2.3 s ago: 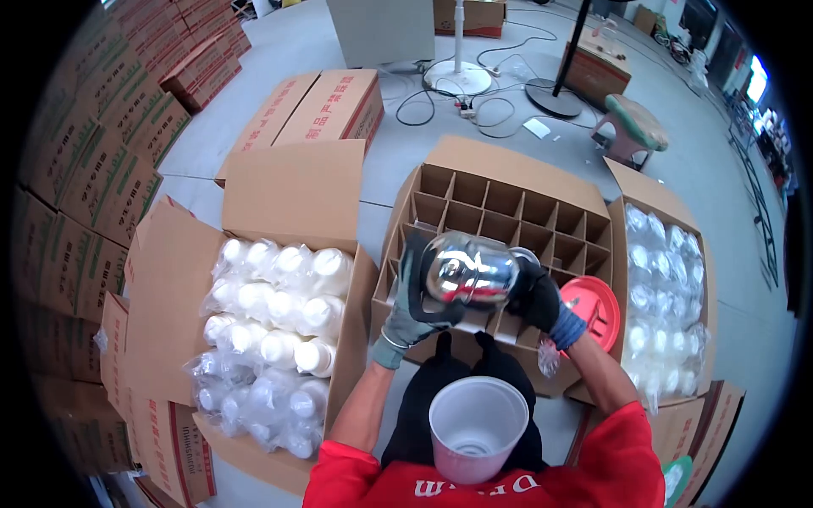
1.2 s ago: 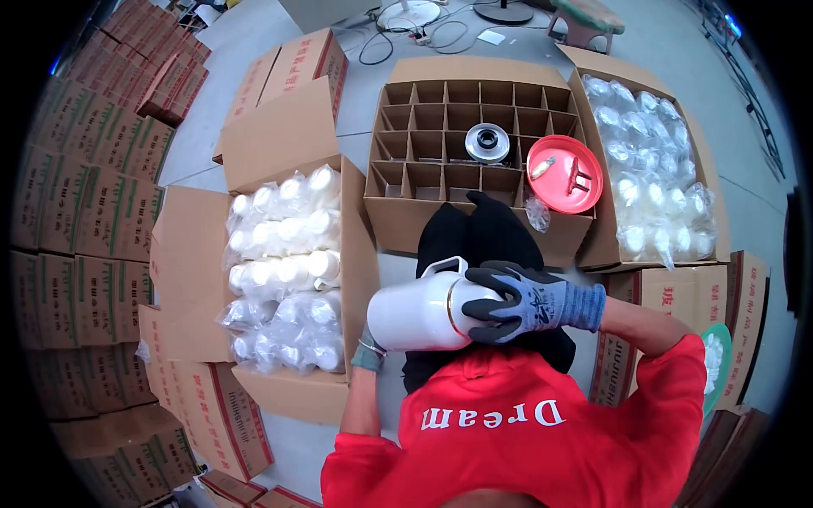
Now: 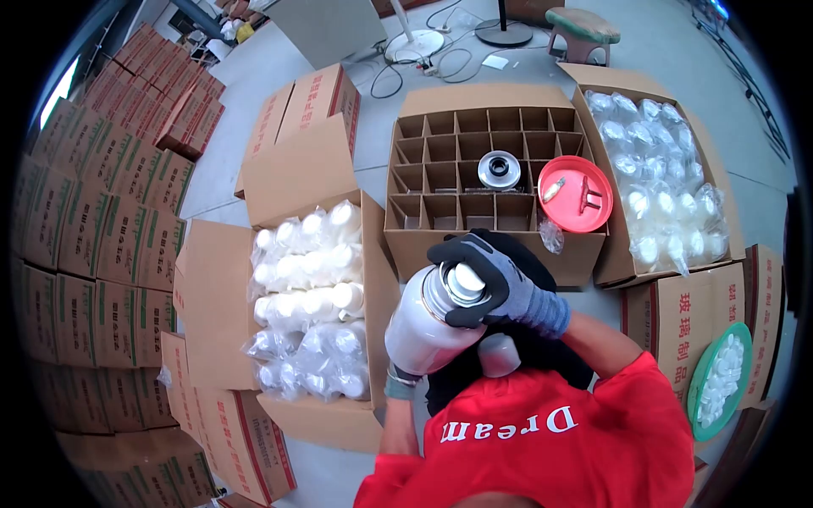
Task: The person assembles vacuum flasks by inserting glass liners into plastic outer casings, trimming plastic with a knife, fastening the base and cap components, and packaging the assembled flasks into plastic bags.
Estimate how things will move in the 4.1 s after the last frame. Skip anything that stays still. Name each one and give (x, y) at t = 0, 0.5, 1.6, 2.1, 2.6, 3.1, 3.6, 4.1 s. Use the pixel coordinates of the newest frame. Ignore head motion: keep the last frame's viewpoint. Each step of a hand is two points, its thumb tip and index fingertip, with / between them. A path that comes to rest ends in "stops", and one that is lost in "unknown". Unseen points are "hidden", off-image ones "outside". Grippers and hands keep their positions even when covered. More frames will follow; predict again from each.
white flask casing with handle: (427, 325) (413, 330) (414, 310) (433, 289) (427, 275) (457, 288) (481, 300) (480, 292)
white flask cup cap: (498, 356) (495, 365) (465, 279) (507, 297) (501, 281) (528, 338) (487, 343) (482, 338)
round white flask base: (499, 169) (499, 169) (499, 169) (499, 169) (499, 169) (499, 169) (497, 173) (476, 198)
left hand: (475, 339)/(466, 297) (423, 351)/(412, 320) (428, 331)/(415, 296) (399, 301)/(391, 266) (397, 287)/(398, 266) (418, 268)/(424, 232) (486, 261)/(471, 260) (490, 228)/(482, 184)
right hand: (449, 321)/(438, 258) (475, 358)/(464, 297) (484, 300)/(465, 257) (512, 270)/(487, 284) (519, 296)/(516, 270) (512, 332)/(504, 306) (498, 180)/(479, 167) (477, 197)/(460, 189)

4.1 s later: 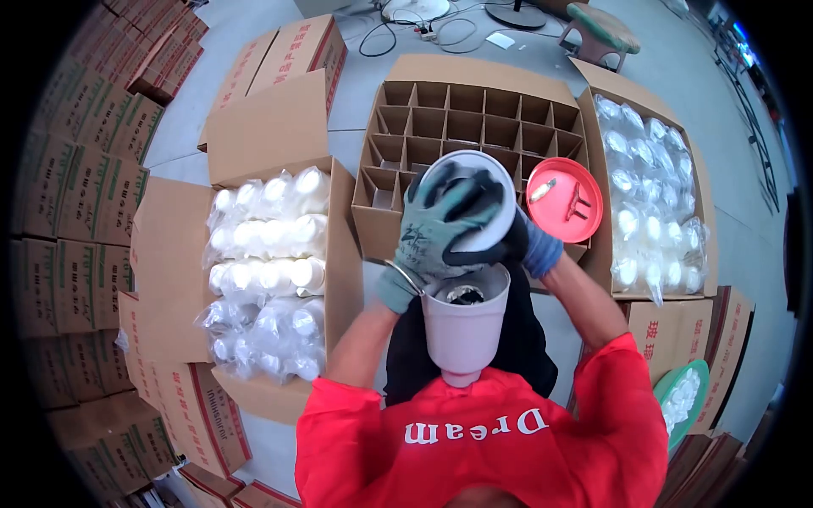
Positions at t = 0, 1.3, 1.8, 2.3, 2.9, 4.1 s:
white flask casing with handle: (465, 324) (492, 368) (503, 358) (522, 321) (480, 294) (471, 407)
white flask cup cap: (461, 376) (431, 383) (439, 380) (441, 311) (439, 347) hidden
round white flask base: (470, 201) (542, 354) (555, 346) (561, 321) (501, 260) (523, 414)
red two-pronged wrench: (578, 204) (578, 204) (578, 204) (578, 204) (576, 197) (551, 449)
left hand: (486, 249)/(488, 198) (455, 336)/(460, 327) (468, 328)/(477, 311) (517, 338)/(533, 327) (428, 278)/(430, 273) (514, 378)/(518, 382)
right hand: (475, 207)/(455, 190) (538, 362)/(544, 336) (555, 324)/(551, 289) (551, 303)/(533, 277) (562, 198)/(582, 189) (564, 430)/(544, 424)

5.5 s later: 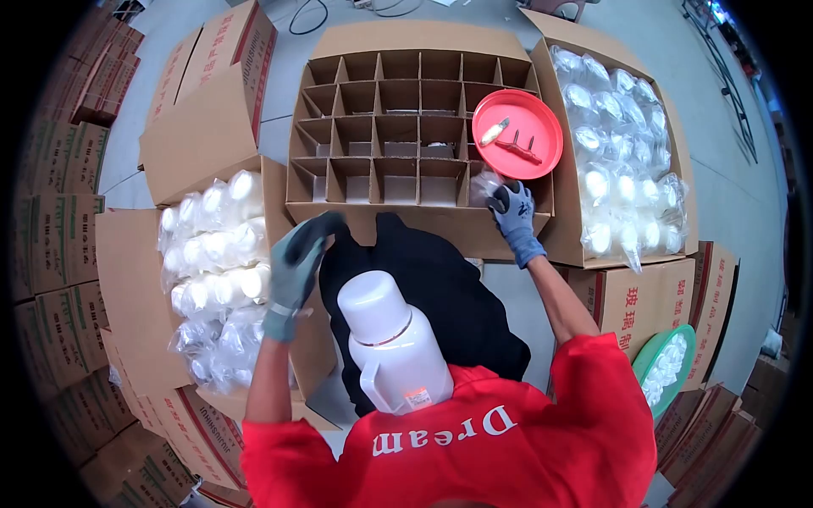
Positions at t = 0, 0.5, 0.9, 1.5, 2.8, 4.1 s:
white flask cup cap: (372, 305) (372, 305) (372, 305) (351, 339) hidden hidden
clear plastic bag: (485, 189) (411, 198) (361, 243) (386, 372) hidden hidden
left hand: (328, 239)/(336, 218) (389, 196)/(395, 188) (319, 283)/(331, 272) (357, 404)/(341, 387) (231, 346)/(216, 342) (261, 254)/(275, 249)
right hand: (487, 207)/(496, 198) (435, 203)/(445, 179) (441, 222)/(443, 209) (485, 402)/(475, 395) (407, 292)/(410, 293) (274, 293)/(265, 279)

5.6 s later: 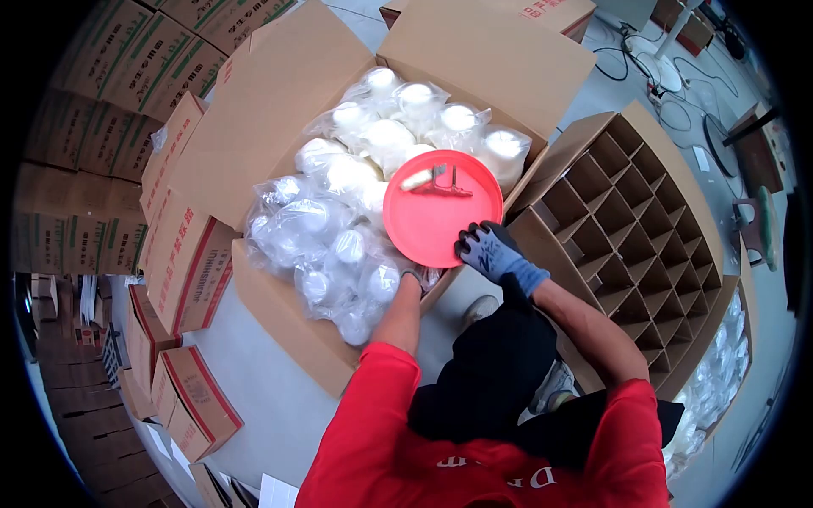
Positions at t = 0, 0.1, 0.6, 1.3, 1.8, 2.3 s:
round red tray: (442, 208) (442, 202) (441, 202) (441, 202) (436, 225) (464, 241)
clear plastic bag: (428, 276) (423, 271) (421, 292) (440, 259) hidden hidden
left hand: (418, 242)/(416, 233) (422, 245)/(423, 236) (411, 283)/(413, 266) (443, 255)/(444, 240) (448, 283)/(447, 265) (581, 320)/(603, 292)
right hand: (473, 257)/(465, 247) (469, 250)/(465, 244) (493, 268)/(484, 241) (452, 268)/(455, 241) (513, 283)/(526, 255) (553, 363)/(544, 363)

